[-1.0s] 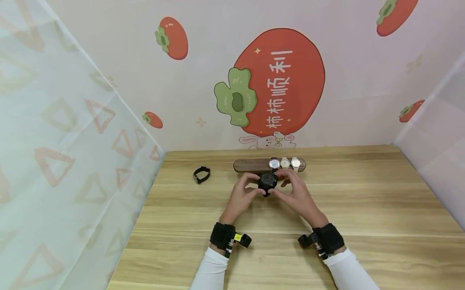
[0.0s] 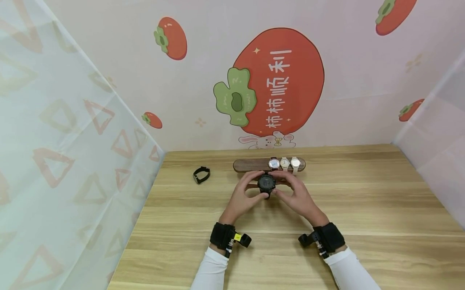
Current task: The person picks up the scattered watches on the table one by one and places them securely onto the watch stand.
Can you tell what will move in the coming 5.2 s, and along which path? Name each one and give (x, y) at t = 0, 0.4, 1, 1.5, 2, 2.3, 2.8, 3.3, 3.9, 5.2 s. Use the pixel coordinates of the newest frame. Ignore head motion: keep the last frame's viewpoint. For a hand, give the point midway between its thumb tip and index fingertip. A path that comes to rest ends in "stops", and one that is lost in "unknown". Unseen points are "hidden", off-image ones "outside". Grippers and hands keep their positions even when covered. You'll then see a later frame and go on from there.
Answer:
chunky black digital watch: (267, 183) (266, 184) (265, 184) (263, 184) (260, 183) (257, 182) (250, 181) (237, 180) (229, 172) (240, 165)
left hand: (263, 183) (264, 185) (263, 185) (261, 185) (258, 183) (256, 183) (248, 181) (234, 180) (226, 172) (237, 164)
right hand: (268, 183) (268, 183) (270, 184) (293, 166) (298, 165) stops

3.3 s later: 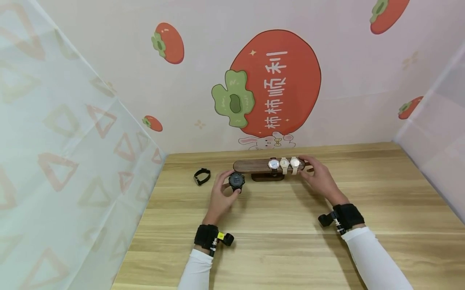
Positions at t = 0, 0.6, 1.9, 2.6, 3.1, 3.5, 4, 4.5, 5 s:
chunky black digital watch: (237, 180) (228, 173) (239, 166) (240, 166) (243, 166) (248, 165) (252, 166) (256, 166) (259, 165)
left hand: (234, 181) (225, 173) (236, 165) (237, 166) (240, 166) (244, 166) (247, 167) (252, 167) (255, 167)

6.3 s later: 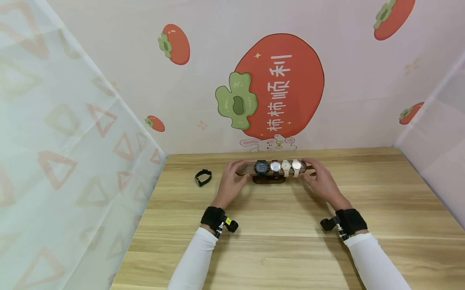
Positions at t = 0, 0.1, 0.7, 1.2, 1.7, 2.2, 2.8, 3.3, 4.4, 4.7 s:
slim black analog watch: (203, 177) (203, 177) (204, 177) (204, 178) (208, 178) (212, 180) (226, 183) (240, 184) (269, 192) (268, 192)
left hand: (244, 168) (240, 169) (215, 177) (201, 178) (203, 182) (211, 182) (225, 182) (237, 182) (264, 187) (263, 187)
right hand: (300, 167) (301, 167) (304, 172) (306, 179) (305, 180) (302, 182) (294, 186) (283, 190) (268, 192) (268, 193)

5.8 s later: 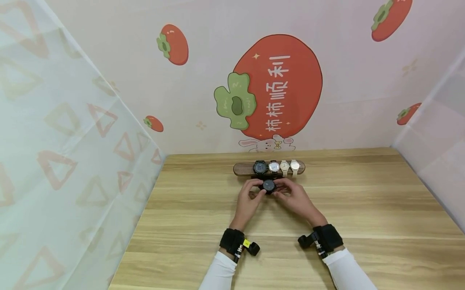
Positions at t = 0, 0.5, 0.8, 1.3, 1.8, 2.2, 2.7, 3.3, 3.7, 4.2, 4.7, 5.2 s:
slim black analog watch: (269, 186) (269, 187) (269, 187) (270, 189) (271, 190) (271, 191) (271, 192) (271, 192) (271, 192) (269, 191) (261, 189) (253, 187)
left hand: (262, 187) (265, 187) (265, 187) (267, 189) (267, 190) (267, 191) (267, 192) (268, 192) (268, 192) (265, 191) (258, 189) (249, 187)
right hand: (271, 189) (271, 191) (271, 191) (268, 190) (269, 192) (269, 191) (269, 193) (269, 194) (269, 193) (293, 172) (299, 168) (299, 167)

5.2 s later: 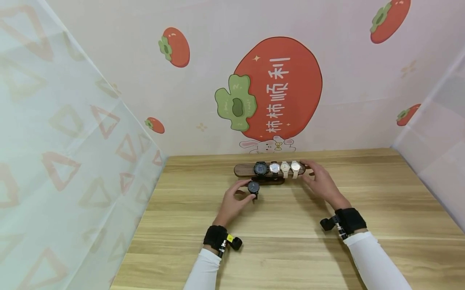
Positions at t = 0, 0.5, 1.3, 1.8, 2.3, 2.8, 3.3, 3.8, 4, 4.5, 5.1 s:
slim black analog watch: (254, 188) (245, 183) (236, 177) (233, 174) (233, 171) (236, 170) (237, 169) (240, 169) (239, 169) (241, 169) (245, 169)
left hand: (250, 188) (242, 183) (233, 178) (230, 175) (230, 171) (232, 171) (233, 170) (236, 170) (236, 169) (238, 169) (242, 170)

